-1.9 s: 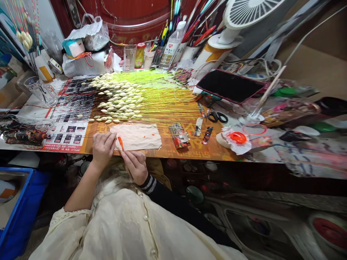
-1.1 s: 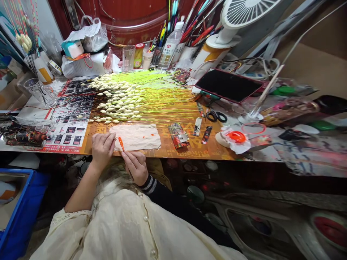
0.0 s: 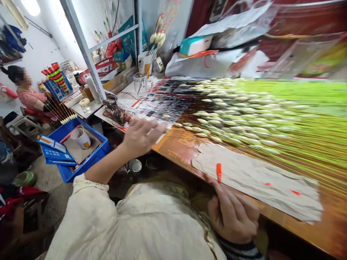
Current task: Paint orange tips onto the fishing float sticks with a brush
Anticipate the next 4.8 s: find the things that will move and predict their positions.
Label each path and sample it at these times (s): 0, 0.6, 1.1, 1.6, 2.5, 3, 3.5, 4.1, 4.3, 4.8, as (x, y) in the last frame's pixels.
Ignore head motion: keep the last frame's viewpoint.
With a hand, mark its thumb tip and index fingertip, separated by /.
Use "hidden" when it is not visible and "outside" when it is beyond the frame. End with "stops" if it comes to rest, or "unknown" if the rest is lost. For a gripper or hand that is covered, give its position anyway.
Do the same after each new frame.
paintbrush with orange tip: (220, 185) (218, 187) (218, 183) (264, 187) outside outside outside outside outside outside
thin fishing float with cream body: (149, 126) (65, 118) (64, 120) hidden hidden hidden hidden hidden hidden hidden
thin fishing float with cream body: hidden hidden hidden hidden hidden (211, 115) (215, 137) (222, 153) (216, 152) (212, 153)
left hand: (162, 136)/(168, 125) (64, 116)/(63, 115) (72, 123)/(70, 122) (110, 101)/(111, 95) (207, 105)/(202, 106) (213, 105)/(210, 106) (202, 138)/(207, 136) (172, 136)/(184, 133) (160, 132)/(170, 130) (159, 131)/(167, 132)
right hand: (212, 193)/(218, 186) (214, 191)/(214, 185) (212, 187)/(214, 177) (249, 196)/(264, 183) outside outside outside outside (344, 223)/outside (335, 221)/outside

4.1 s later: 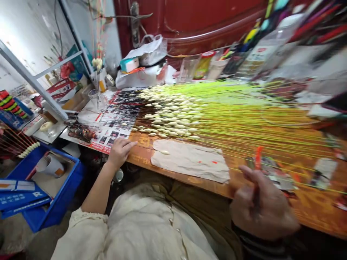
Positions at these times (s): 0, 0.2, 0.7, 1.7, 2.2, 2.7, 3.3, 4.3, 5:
paintbrush with orange tip: (257, 182) (249, 182) (247, 181) (246, 182) (252, 171) (266, 169) (293, 182) hidden hidden
thin fishing float with cream body: (165, 152) (162, 152) (160, 153) (159, 153) (152, 149) (162, 143) (165, 143) (167, 143) (168, 143)
left hand: (129, 147)/(137, 143) (120, 145)/(127, 142) (120, 145)/(126, 143) (119, 145)/(126, 144) (124, 143)/(130, 136) (214, 156)/(224, 150) (218, 156)/(221, 149) (219, 154)/(222, 149) (215, 155)/(224, 148)
right hand: (241, 184)/(250, 170) (234, 183)/(248, 170) (231, 183)/(245, 171) (232, 185)/(245, 171) (242, 179)/(251, 163) (249, 175)/(271, 156) (276, 185)/(291, 166) outside unknown

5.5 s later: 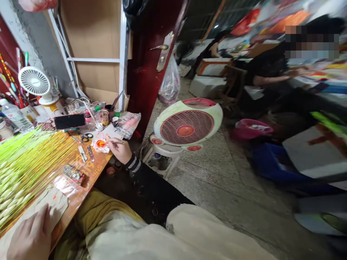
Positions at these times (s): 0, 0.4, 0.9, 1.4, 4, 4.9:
paintbrush with orange tip: (112, 142) (114, 146) (118, 146) (117, 145) (95, 185) (101, 183)
right hand: (109, 143)/(106, 144) (111, 145)/(107, 146) (114, 146)/(111, 147) (114, 142)/(110, 144) (97, 188)/(90, 185) (101, 183)/(95, 179)

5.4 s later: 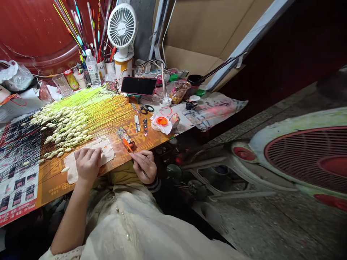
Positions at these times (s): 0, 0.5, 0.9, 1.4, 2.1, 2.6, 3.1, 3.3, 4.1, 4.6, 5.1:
paintbrush with orange tip: (133, 154) (132, 153) (131, 154) (133, 153) (125, 158) (123, 157) (123, 156) (123, 156) (122, 160) (117, 160) (118, 160)
right hand: (135, 161)/(131, 155) (133, 160)/(130, 153) (133, 161)/(129, 154) (134, 160)/(132, 152) (129, 166)/(124, 160) (127, 165)/(123, 158) (127, 166)/(122, 158) (127, 166)/(123, 158) (126, 169)/(121, 162) (121, 170)/(117, 162) (122, 170)/(117, 162)

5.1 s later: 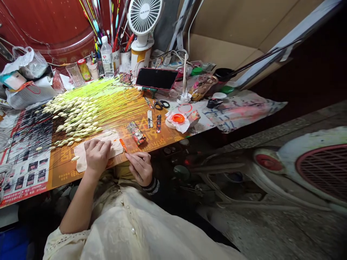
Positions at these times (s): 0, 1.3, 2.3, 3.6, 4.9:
paintbrush with orange tip: (127, 153) (119, 157) (117, 160) (114, 160) (107, 163)
left hand: (111, 145)/(112, 143) (94, 154)/(94, 150) stops
right hand: (131, 163)/(127, 155) (123, 168)/(118, 159) (122, 170)/(116, 164) (119, 171)/(113, 163) (113, 173)/(105, 167)

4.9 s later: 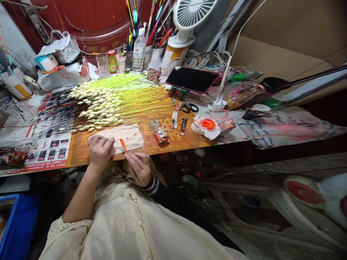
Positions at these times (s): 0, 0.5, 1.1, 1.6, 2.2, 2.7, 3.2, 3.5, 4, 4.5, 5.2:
paintbrush with orange tip: (126, 152) (127, 151) (124, 154) (119, 154) (121, 153) (115, 156) (114, 155) (113, 155) (114, 155) (114, 157) (109, 157)
thin fishing float with cream body: (94, 143) (94, 142) (91, 143) (90, 143) (91, 143) (87, 145) stops
left hand: (114, 142)/(115, 139) (114, 142)/(115, 139) (109, 143)/(110, 140) (108, 144)/(109, 140) (108, 144)/(109, 140) (103, 145)/(104, 141) (103, 145)/(105, 142) (103, 145)/(104, 142) (103, 145)/(104, 141) (100, 147)/(101, 141) (100, 147)/(100, 141)
right hand: (130, 163)/(126, 154) (131, 163)/(128, 153) (128, 166)/(124, 157) (124, 164)/(118, 156) (125, 165)/(121, 156) (120, 167)/(113, 160) (119, 165)/(111, 158) (118, 165)/(111, 158) (120, 165)/(113, 158) (119, 167)/(113, 160) (115, 167)/(108, 159)

